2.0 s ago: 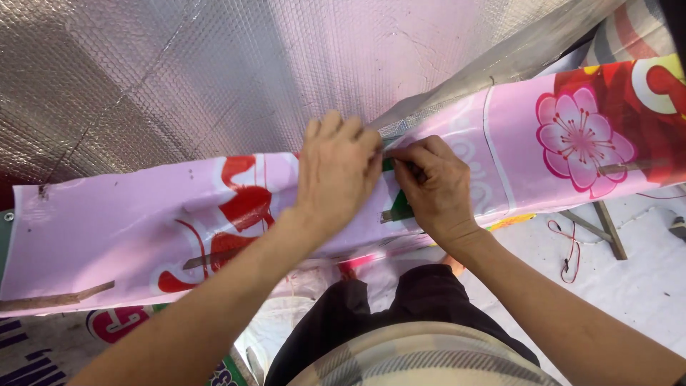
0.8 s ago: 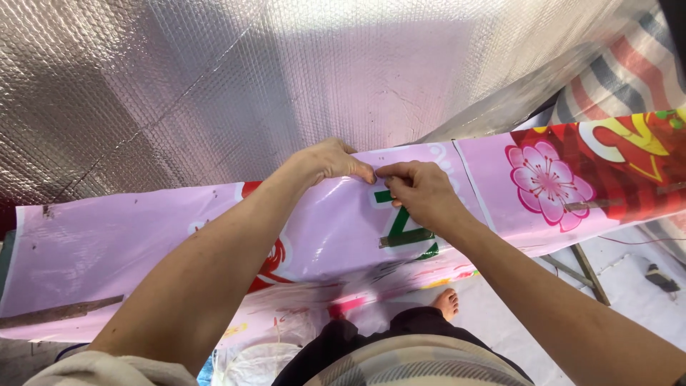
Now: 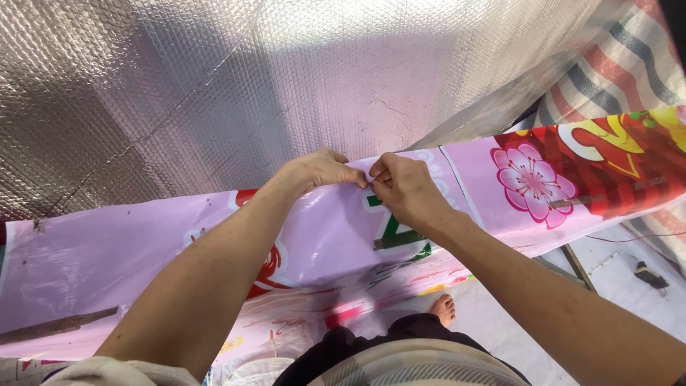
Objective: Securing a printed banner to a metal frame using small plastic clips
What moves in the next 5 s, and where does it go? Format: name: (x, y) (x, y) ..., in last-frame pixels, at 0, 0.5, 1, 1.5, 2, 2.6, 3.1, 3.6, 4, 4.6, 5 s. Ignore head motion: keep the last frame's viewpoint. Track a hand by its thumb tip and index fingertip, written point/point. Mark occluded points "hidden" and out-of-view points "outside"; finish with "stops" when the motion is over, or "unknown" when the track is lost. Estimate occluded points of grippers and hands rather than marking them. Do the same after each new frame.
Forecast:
left hand: (367, 186)/(358, 174) (366, 185)/(355, 173) (364, 184)/(354, 177) (366, 184)/(355, 177) (365, 183)/(354, 176) (365, 184)/(358, 181) (361, 181)/(358, 177) (360, 180)/(345, 156) (360, 198)/(360, 190) (359, 199)/(363, 184) (359, 201)/(361, 182)

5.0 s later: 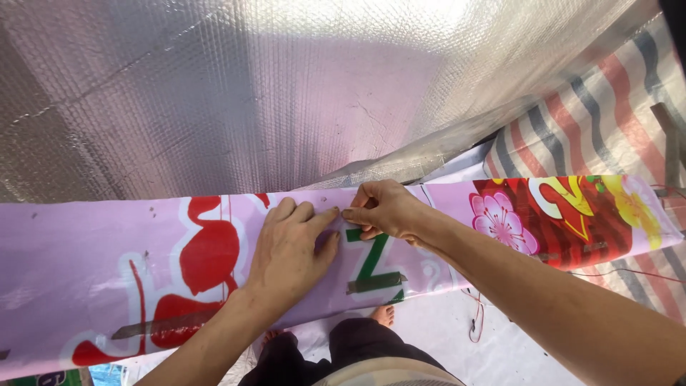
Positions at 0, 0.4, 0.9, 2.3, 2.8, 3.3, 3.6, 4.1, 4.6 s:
small thin wire fastener: (342, 212) (341, 210) (338, 212) (363, 197) (370, 209) (371, 209) (347, 209) stops
left hand: (334, 234)/(338, 213) (335, 237)/(337, 213) (335, 236)/(334, 213) (338, 231)/(329, 209) (345, 224)/(324, 213) (345, 218)/(325, 209) (343, 221)/(325, 207) (337, 219)/(325, 206) (337, 217)/(325, 203)
right hand: (344, 212)/(349, 209) (345, 215)/(347, 208) (340, 212)/(353, 209) (366, 201)/(368, 198) (375, 209)/(375, 207) (374, 208)/(374, 207) (355, 209)/(354, 204) (352, 211)/(348, 199) (346, 216)/(343, 203)

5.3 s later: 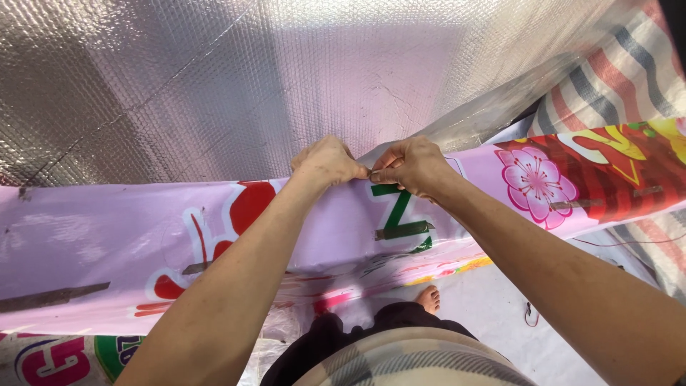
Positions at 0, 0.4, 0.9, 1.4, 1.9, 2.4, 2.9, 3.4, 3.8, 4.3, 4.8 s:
left hand: (372, 177)/(356, 168) (376, 178)/(359, 169) (366, 171)/(359, 170) (368, 177)/(368, 170) (369, 181)/(369, 177) (370, 171)/(372, 170) (374, 167)/(367, 163) (370, 167)/(370, 167) stops

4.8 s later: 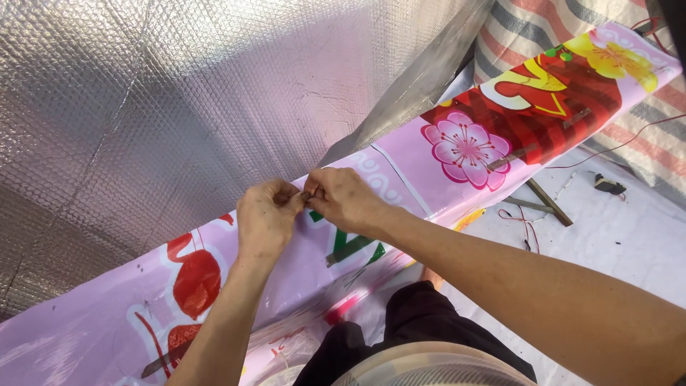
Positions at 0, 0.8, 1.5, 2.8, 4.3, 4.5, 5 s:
left hand: (304, 198)/(301, 197) (299, 197)/(302, 200) (300, 199)/(305, 199) (311, 218)/(296, 199) stops
right hand: (310, 202)/(310, 196) (310, 200)/(311, 195) (308, 200)/(311, 195) (313, 211)/(313, 196) (297, 198)/(325, 203) stops

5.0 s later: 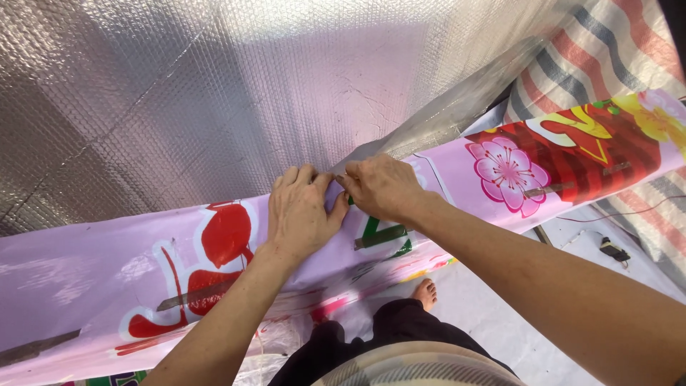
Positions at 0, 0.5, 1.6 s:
left hand: (346, 198)/(332, 181) (344, 187)/(342, 178) (347, 175)/(340, 180)

